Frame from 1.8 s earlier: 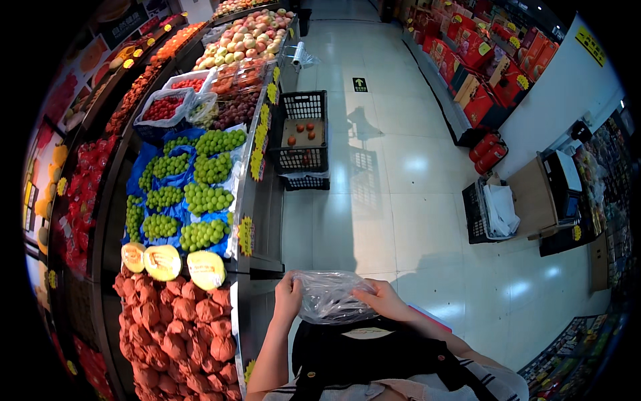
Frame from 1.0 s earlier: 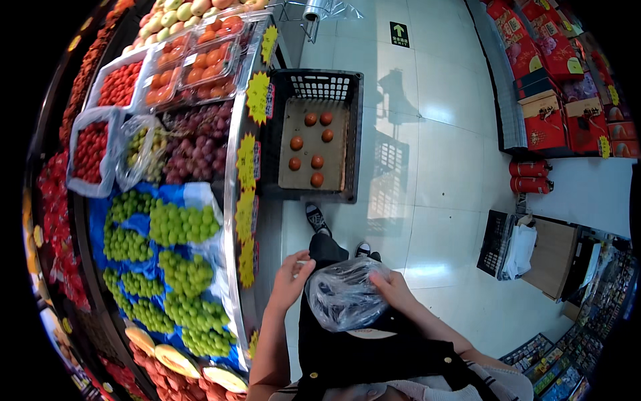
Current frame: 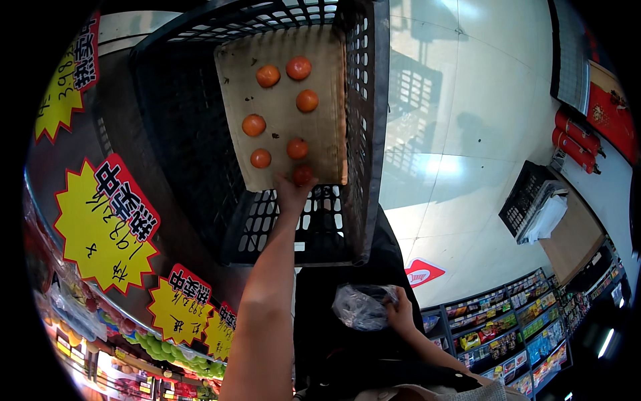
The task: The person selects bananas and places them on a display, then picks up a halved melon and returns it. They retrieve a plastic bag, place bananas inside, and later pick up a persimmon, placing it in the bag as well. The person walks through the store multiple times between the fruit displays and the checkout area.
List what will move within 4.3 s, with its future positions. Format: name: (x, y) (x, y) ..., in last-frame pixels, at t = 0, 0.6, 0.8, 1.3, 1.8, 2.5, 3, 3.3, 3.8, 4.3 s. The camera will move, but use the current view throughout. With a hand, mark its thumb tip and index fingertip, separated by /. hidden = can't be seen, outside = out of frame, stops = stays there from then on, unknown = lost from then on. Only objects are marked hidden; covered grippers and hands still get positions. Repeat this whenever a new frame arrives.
orange persimmon: (302, 175) (305, 175) (292, 202) (298, 170) (302, 168) (302, 168) (302, 168) (302, 168) (302, 168) hidden
orange persimmon: (260, 158) (260, 158) (260, 158) (260, 158) (260, 158) (256, 160) (260, 163) (257, 162) (265, 208) (357, 350)
left hand: (315, 180)/(291, 170) (310, 180)/(310, 164) (272, 208)/(297, 178) (314, 172)/(295, 167) (270, 172)/(248, 163) (265, 165)/(248, 154) (271, 173)/(257, 150) (270, 167)/(253, 146) (283, 215)/(253, 170) (358, 309)/(331, 253)
right hand: (389, 300)/(391, 291) (390, 301)/(390, 291) (391, 301)/(391, 290) (390, 302)/(391, 293) (389, 302)/(389, 293) (389, 303)/(387, 295) (388, 304)/(387, 295) (388, 304)/(387, 295) (393, 300)/(392, 290) (400, 310)/(403, 298)

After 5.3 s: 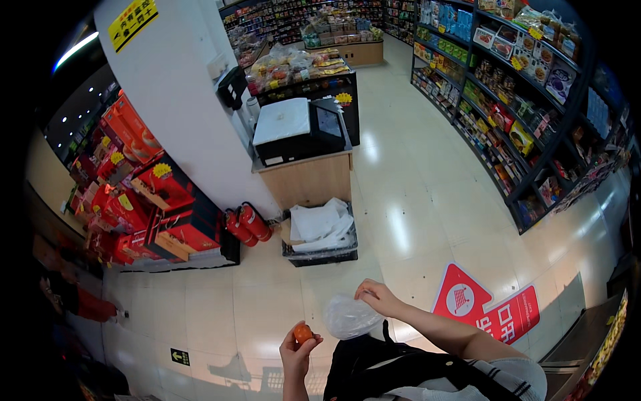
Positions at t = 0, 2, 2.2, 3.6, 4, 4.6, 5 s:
clear plastic bag: (353, 316) (502, 172) (550, 198) (627, 242) (632, 246) hidden hidden
orange persimmon: (302, 334) (514, 172) (553, 191) (627, 238) (633, 242) hidden hidden
left hand: (313, 340)/(303, 323) (511, 162)/(509, 179) (549, 185)/(553, 200) (627, 242)/(627, 240) (633, 245)/(632, 243) unknown
right hand: (363, 294)/(357, 296) (506, 185)/(510, 190) (548, 205)/(552, 213) (619, 286)/(617, 288) (631, 271)/(629, 272) unknown

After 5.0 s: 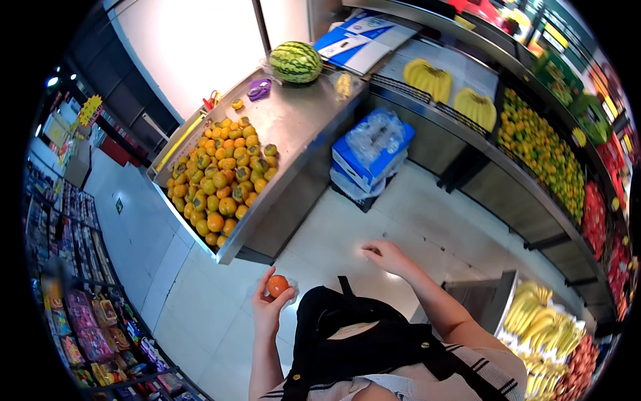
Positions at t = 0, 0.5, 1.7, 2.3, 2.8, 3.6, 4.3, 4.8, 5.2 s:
clear plastic bag: (291, 293) (220, 180) (252, 139) (233, 177) (289, 281) (261, 278) (207, 370) outside outside
orange persimmon: (277, 286) (237, 171) (241, 143) (244, 167) (284, 243) (270, 293) (216, 380) outside outside
purple cloth: (259, 90) (259, 90) (259, 95) (271, 88) (253, 216) (237, 271) (195, 343) (167, 368) outside
left hand: (294, 291)/(276, 268) (248, 168)/(237, 166) (250, 137)/(237, 147) (253, 156)/(236, 171) (287, 226)/(268, 248) (267, 272)/(259, 298) (210, 365)/(208, 382) outside outside
right hand: (367, 253)/(366, 250) (299, 134)/(299, 136) (261, 85)/(264, 79) (273, 79)/(269, 82) (262, 206)/(244, 220) (227, 261)/(230, 282) (179, 352)/(192, 356) (142, 368)/(158, 369) outside

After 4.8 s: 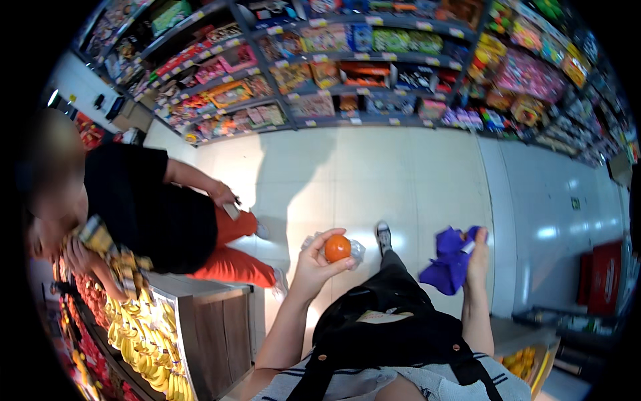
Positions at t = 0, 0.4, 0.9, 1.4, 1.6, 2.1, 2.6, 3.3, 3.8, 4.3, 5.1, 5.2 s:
clear plastic bag: (354, 253) (294, 161) (195, 129) (151, 122) (139, 133) (116, 137) (110, 124) (119, 97) (129, 80) (125, 79) (122, 98) (123, 100)
orange persimmon: (338, 249) (280, 155) (176, 137) (134, 129) (121, 138) (102, 144) (99, 133) (105, 110) (111, 102) (109, 100) stops
purple cloth: (450, 261) (381, 116) (243, 92) (168, 108) (156, 121) (131, 125) (120, 116) (124, 94) (133, 81) (130, 79) (126, 94) (128, 95)
left hand: (352, 262)/(344, 234) (294, 154)/(280, 146) (176, 131)/(178, 135) (131, 128)/(135, 129) (120, 136)/(122, 138) (100, 142)/(104, 143) (99, 132)/(101, 132) (105, 110)/(106, 109) (112, 101)/(112, 102) (110, 98)/(110, 100) stops
right hand: (485, 228)/(462, 239) (382, 84)/(380, 106) (239, 73)/(241, 82) (162, 115)/(156, 112) (148, 128)/(149, 131) (127, 129)/(128, 133) (117, 116)/(118, 117) (124, 90)/(125, 90) (133, 76)/(135, 76) (129, 75)/(130, 75) (123, 95)/(123, 95) (124, 96)/(124, 97)

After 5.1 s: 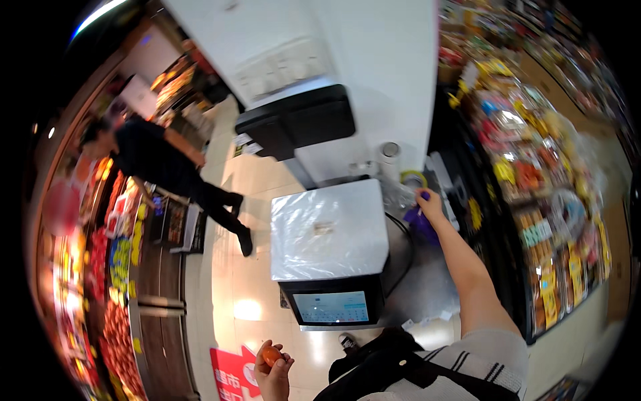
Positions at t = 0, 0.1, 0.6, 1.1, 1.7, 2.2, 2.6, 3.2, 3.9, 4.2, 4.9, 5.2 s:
clear plastic bag: (401, 198) (399, 198) (355, 237) hidden hidden hidden hidden hidden hidden hidden hidden hidden
orange persimmon: (271, 356) (271, 355) (234, 377) (195, 384) (154, 327) (131, 291) (127, 265) (138, 235) (173, 238) stops
purple cloth: (422, 221) (422, 222) (404, 286) (241, 304) (195, 288) (159, 290) (141, 264) (152, 242) (163, 256) (162, 257) (161, 254) (158, 247)
left hand: (282, 361)/(269, 343) (282, 358)/(271, 341) (251, 377)/(240, 363) (209, 385)/(202, 374) (163, 330)/(161, 324) (138, 294)/(138, 288) (131, 269)/(134, 262) (142, 237)/(143, 235) (176, 242)/(175, 239) (174, 236)/(172, 233) (172, 226)/(171, 224) (166, 222)/(166, 220)
right hand: (417, 197)/(417, 192) (413, 199)/(414, 192) (381, 257)/(382, 257) (236, 275)/(236, 277) (188, 273)/(190, 274) (157, 281)/(157, 285) (138, 262)/(141, 265) (153, 236)/(155, 240) (165, 253)/(166, 257) (165, 254)/(166, 258) (165, 252)/(164, 255) (160, 244)/(162, 247)

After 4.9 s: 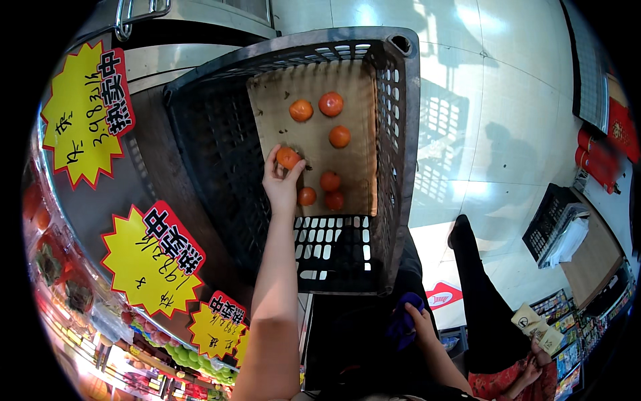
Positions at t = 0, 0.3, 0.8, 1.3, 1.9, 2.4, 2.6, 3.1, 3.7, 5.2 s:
orange persimmon: (288, 157) (295, 172) (452, 307) (419, 302) (397, 308) (383, 311) (386, 311) (392, 309) stops
orange persimmon: (301, 110) (301, 110) (301, 110) (301, 110) (301, 110) (301, 110) (301, 110) (301, 112) (286, 159) hidden
orange persimmon: (330, 104) (330, 104) (330, 104) (330, 104) (330, 104) (330, 104) (330, 104) (330, 104) (333, 103) (302, 123)
purple cloth: (406, 321) (402, 326) (428, 351) (412, 339) (533, 295) (400, 334) (400, 332) stops
left hand: (304, 164)/(281, 146) (312, 181)/(285, 159) (449, 313)/(449, 284) (426, 312)/(415, 284) (322, 256)/(314, 242) (297, 212)/(286, 203) (298, 167)/(278, 153) (309, 120)/(298, 100) (332, 121)/(324, 91) (311, 132)/(301, 108)
right hand: (408, 305)/(401, 307) (400, 311)/(394, 305) (440, 326)/(464, 293) (411, 320)/(429, 292) (552, 286)/(544, 286) (397, 305)/(383, 302) (398, 304)/(387, 303) (404, 303)/(393, 301) stops

